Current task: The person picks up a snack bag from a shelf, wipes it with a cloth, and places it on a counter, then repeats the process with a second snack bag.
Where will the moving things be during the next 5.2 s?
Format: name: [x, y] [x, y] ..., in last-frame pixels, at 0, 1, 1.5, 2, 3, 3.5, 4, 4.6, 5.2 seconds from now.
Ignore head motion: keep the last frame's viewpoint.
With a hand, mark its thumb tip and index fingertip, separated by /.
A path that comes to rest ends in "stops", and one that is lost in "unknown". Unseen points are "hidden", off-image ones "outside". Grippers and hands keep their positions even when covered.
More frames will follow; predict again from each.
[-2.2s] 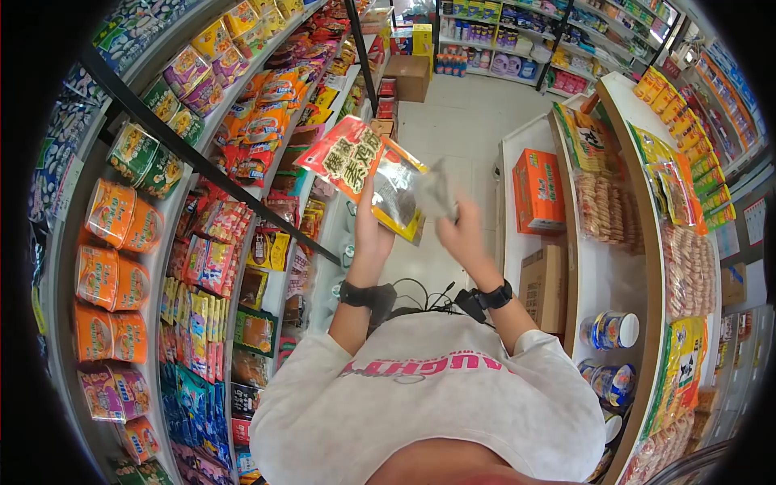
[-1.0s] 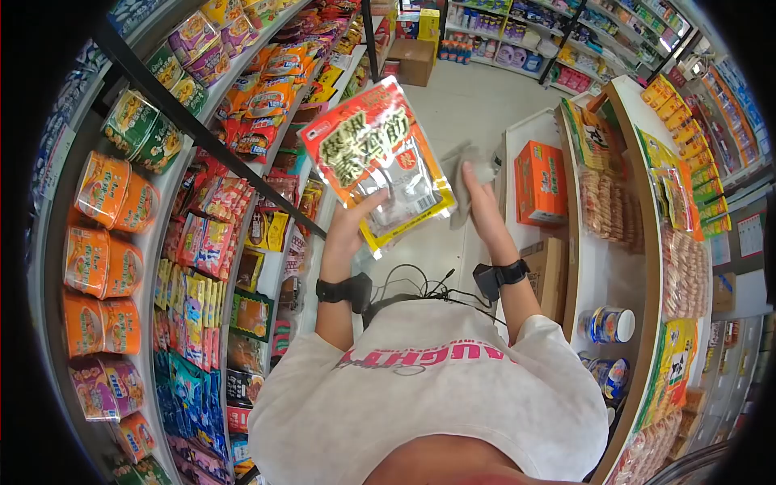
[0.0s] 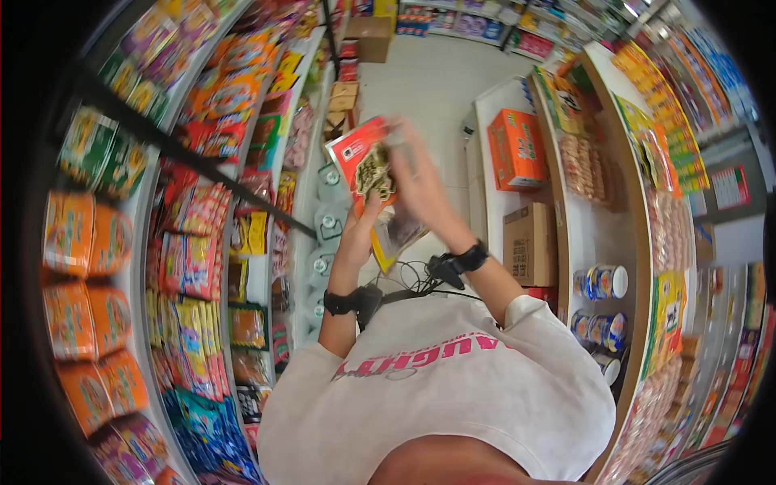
red and yellow snack bag: [373, 188] [552, 125] [539, 90] [526, 66] [663, 160] [661, 168] [649, 169] [657, 161] [657, 161]
grey cleaning cloth: [401, 152] [579, 155] [553, 123] [521, 95] [685, 199] [687, 174] [668, 173] [670, 167] [538, 91]
left hand: [369, 192]/[377, 175] [558, 110]/[561, 113] [545, 99]/[537, 100] [516, 57]/[529, 70] [661, 158]/[660, 153] [656, 165]/[657, 150] [648, 158]/[652, 150] [609, 103]/[609, 103] [527, 86]/[522, 82]
right hand: [394, 157]/[398, 127] [574, 154]/[563, 144] [549, 125]/[556, 115] [519, 97]/[530, 69] [681, 187]/[677, 188] [684, 172]/[690, 172] [662, 176]/[668, 174] [666, 169]/[671, 163] [550, 87]/[542, 84]

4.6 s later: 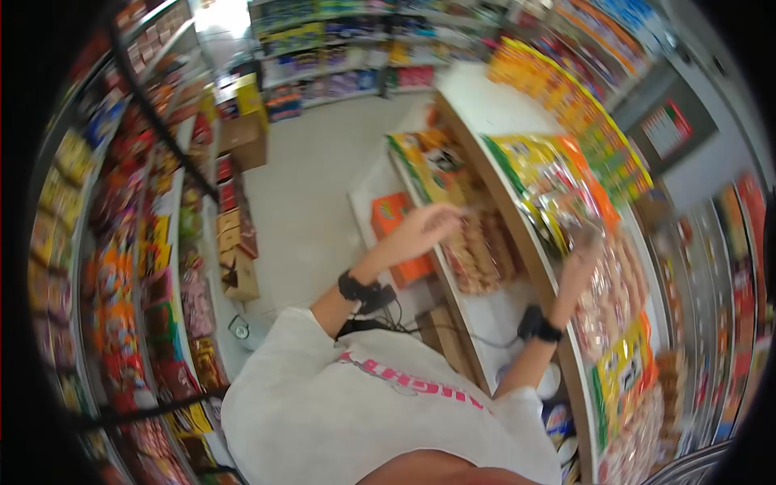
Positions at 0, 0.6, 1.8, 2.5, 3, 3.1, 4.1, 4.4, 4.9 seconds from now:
grey cleaning cloth: [589, 235] [329, 279] [318, 482] outside [256, 471] [235, 462] [215, 461] [210, 460] [243, 433]
left hand: [454, 223]/[459, 214] [310, 285]/[310, 269] [307, 484]/outside outside [239, 482]/[241, 477] [234, 475]/[236, 470] [232, 470]/[227, 468] [207, 484]/[204, 472] [222, 464]/[221, 457]
right hand: [582, 243]/[590, 228] [339, 271]/[337, 255] outside/[306, 481] outside/[298, 482] [247, 467]/[247, 463] [226, 459]/[228, 457] [197, 461]/[194, 455] [200, 455]/[200, 452] [237, 428]/[236, 424]

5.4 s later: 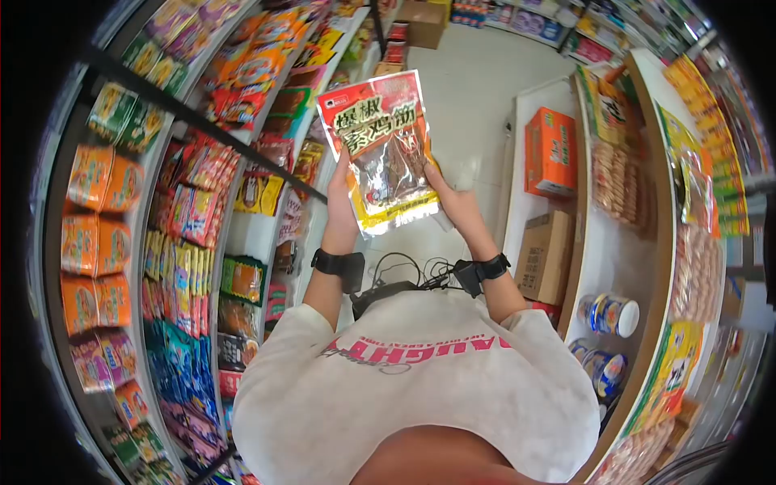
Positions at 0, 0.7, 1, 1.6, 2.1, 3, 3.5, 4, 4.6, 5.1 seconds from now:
grey cleaning cloth: [444, 209] [439, 149] [423, 151] [441, 110] [485, 108] [414, 176] [490, 178] [389, 199] [409, 157] [422, 175]
red and yellow snack bag: [380, 153] [419, 102] [410, 101] [437, 141] [454, 173] [379, 119] [400, 134] [374, 112] [371, 121] [373, 139]
left hand: [343, 150]/[368, 138] [382, 113]/[419, 107] [351, 111]/[396, 96] [401, 123]/[430, 124] [435, 153]/[448, 151] [344, 123]/[373, 104] [340, 119]/[372, 101] [333, 142]/[381, 118] [319, 138]/[365, 102] [313, 140]/[359, 115]
right hand: [431, 170]/[429, 168] [411, 189]/[414, 134] [394, 187]/[392, 135] [412, 141]/[416, 94] [472, 111]/[475, 86] [404, 189]/[418, 145] [459, 181]/[463, 149] [378, 218]/[386, 162] [394, 182]/[409, 124] [410, 194]/[416, 147]

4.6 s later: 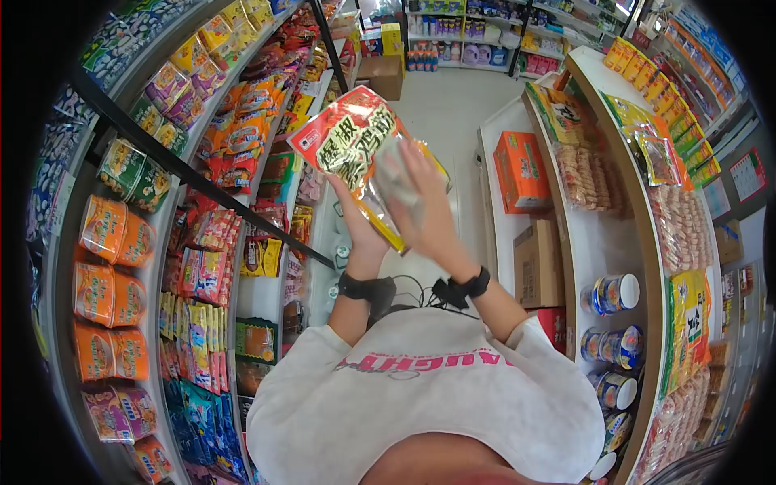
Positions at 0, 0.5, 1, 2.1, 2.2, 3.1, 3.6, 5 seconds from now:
grey cleaning cloth: [400, 182] [413, 196] [468, 188] [506, 154] [513, 156] [460, 172] [485, 182] [417, 185]
red and yellow snack bag: [366, 160] [367, 178] [395, 175] [419, 183] [419, 188] [436, 224] [438, 215] [394, 164]
left hand: [328, 176]/[358, 147] [320, 183]/[352, 160] [373, 178]/[386, 166] [402, 212]/[400, 197] [403, 215]/[400, 198] [438, 228]/[432, 189] [431, 218]/[427, 190] [362, 176]/[398, 161]
right hand: [392, 205]/[396, 156] [406, 214]/[404, 174] [446, 192]/[445, 183] [484, 149]/[489, 136] [511, 142]/[513, 133] [457, 171]/[447, 168] [481, 161]/[471, 170] [403, 208]/[410, 162]

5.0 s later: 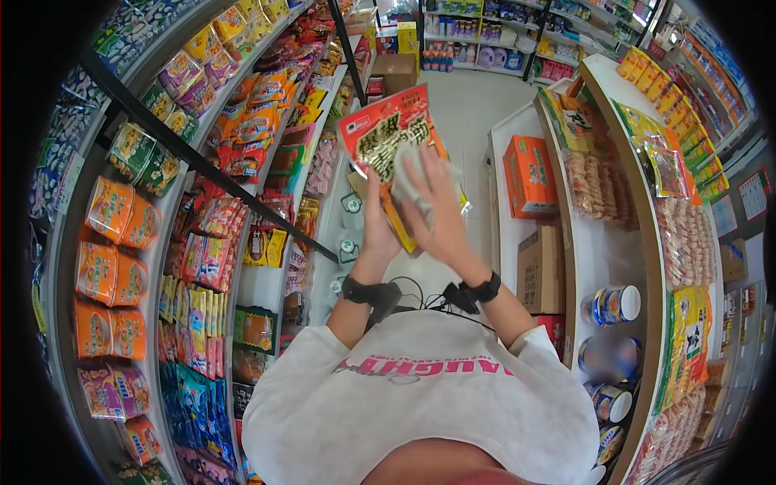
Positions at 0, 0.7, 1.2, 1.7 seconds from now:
grey cleaning cloth: [420, 182] [479, 201] [520, 196] [509, 149]
red and yellow snack bag: [398, 160] [400, 165] [461, 203] [437, 201]
left hand: [365, 171]/[403, 158] [352, 168]/[386, 149] [440, 194]/[452, 192] [399, 190]/[418, 188]
right hand: [404, 205]/[413, 159] [468, 192]/[463, 186] [509, 198]/[502, 193] [497, 151]/[501, 139]

